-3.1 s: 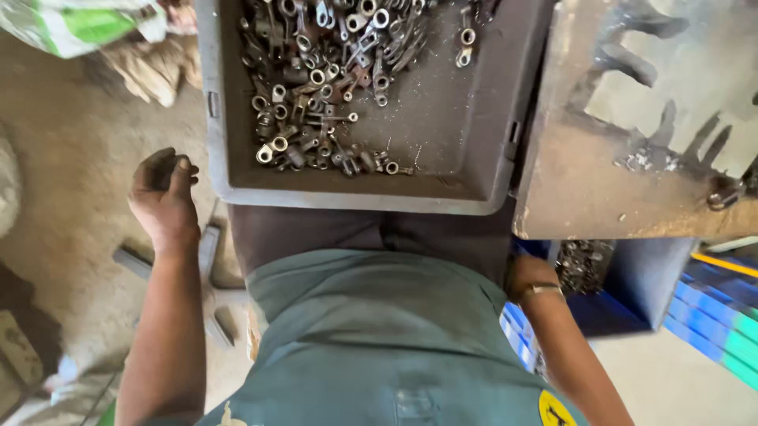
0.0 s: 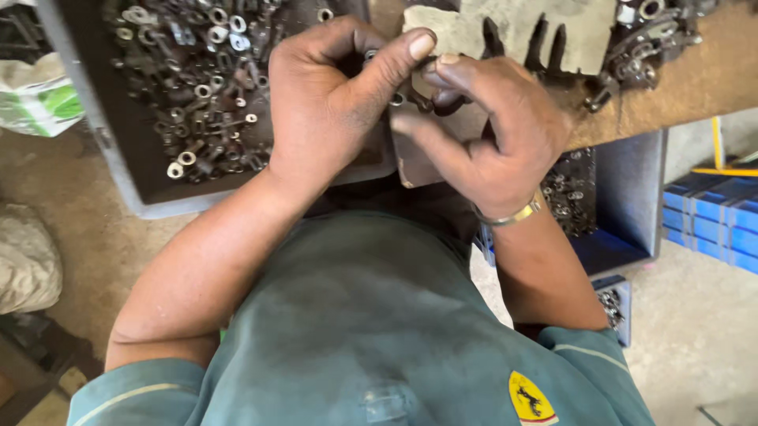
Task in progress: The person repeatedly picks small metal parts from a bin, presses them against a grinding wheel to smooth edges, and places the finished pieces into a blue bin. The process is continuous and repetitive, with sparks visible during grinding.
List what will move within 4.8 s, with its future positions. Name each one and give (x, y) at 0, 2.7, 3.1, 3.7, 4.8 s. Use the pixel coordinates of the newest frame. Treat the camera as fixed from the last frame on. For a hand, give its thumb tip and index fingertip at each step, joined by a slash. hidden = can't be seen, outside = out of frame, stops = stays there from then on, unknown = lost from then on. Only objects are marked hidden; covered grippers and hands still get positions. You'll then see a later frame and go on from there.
small metal rocker arm: hidden hidden (285, 12) (315, 77) hidden
left hand: (428, 26)/(403, 51) (337, 15)/outside (324, 23)/outside (343, 70)/(325, 62) (358, 95)/(342, 75)

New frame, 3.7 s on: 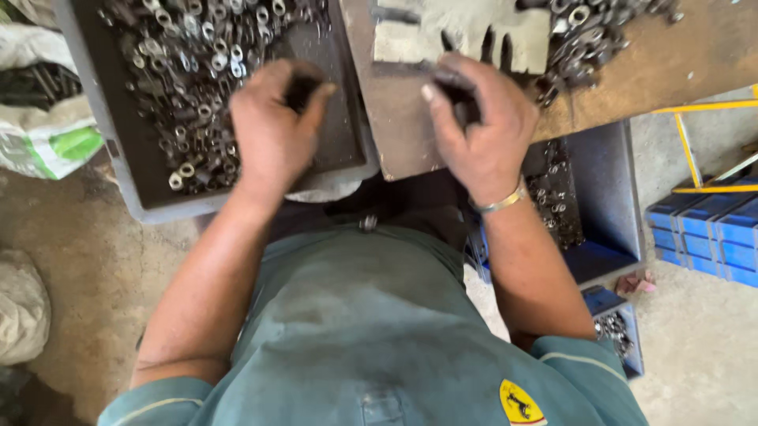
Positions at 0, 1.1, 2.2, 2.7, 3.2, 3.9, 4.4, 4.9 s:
left hand: (327, 86)/(311, 78) (340, 103)/(325, 85) (368, 132)/(356, 106) outside (352, 89)/(358, 70) (330, 72)/(317, 60) (298, 18)/(294, 8) unknown
right hand: (425, 85)/(443, 61) (398, 126)/(420, 92) outside (599, 12)/outside (381, 127)/(400, 77) outside outside (389, 71)/(414, 28)

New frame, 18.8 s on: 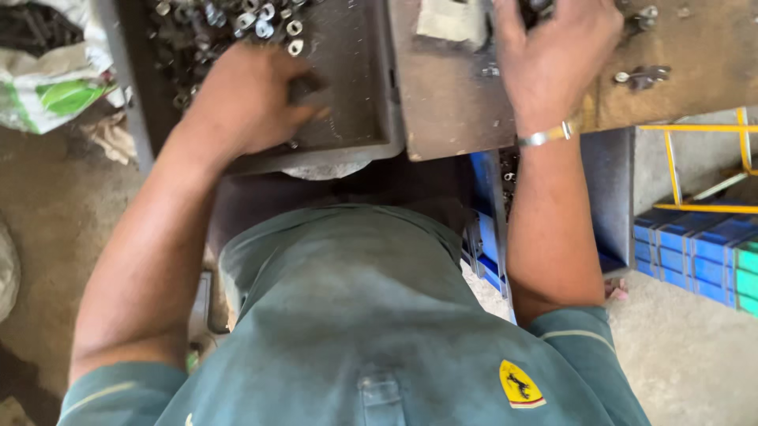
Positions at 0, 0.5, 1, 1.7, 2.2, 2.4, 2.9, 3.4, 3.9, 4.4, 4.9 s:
small metal rocker arm: hidden hidden hidden (329, 88) (319, 98) (339, 104) hidden hidden hidden hidden hidden
small metal rocker arm: hidden hidden hidden hidden hidden hidden hidden (357, 71) (520, 24) hidden hidden
small metal rocker arm: hidden hidden hidden hidden hidden hidden hidden hidden (358, 51) (336, 90) (348, 95)
left hand: (323, 111)/(318, 83) (253, 137)/(274, 126) (265, 112)/(267, 84) (356, 88)/(352, 69) (344, 99)/(337, 83) (357, 109)/(348, 90) (219, 43)/(212, 23) (330, 30)/(322, 62) (388, 49)/(381, 50) (357, 93)/(340, 82) (349, 102)/(330, 85)

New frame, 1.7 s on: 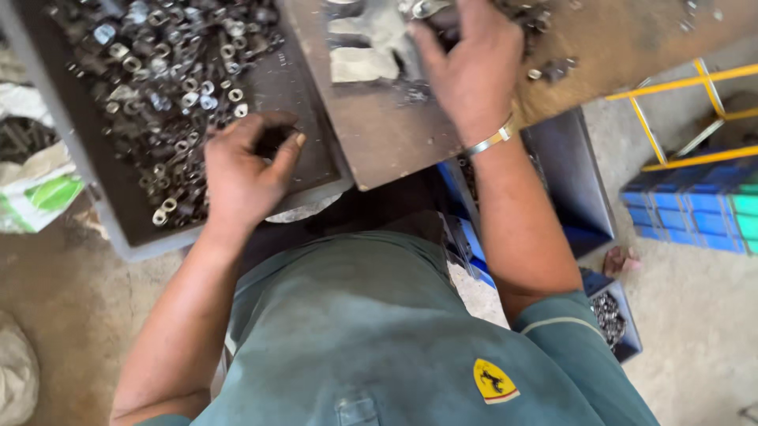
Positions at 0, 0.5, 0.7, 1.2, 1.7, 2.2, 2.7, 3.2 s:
small metal rocker arm: (274, 141) (269, 150) (290, 151) hidden hidden hidden hidden hidden
small metal rocker arm: hidden hidden hidden hidden (293, 121) (426, 51) hidden hidden
small metal rocker arm: hidden hidden hidden hidden hidden (289, 104) (286, 139) (302, 139)
left hand: (298, 135)/(291, 119) (293, 146)/(283, 133) (307, 152)/(295, 137) (173, 120)/(162, 104) (258, 93)/(261, 120) (315, 97)/(311, 98) (306, 137)/(288, 131) (304, 145)/(283, 133)

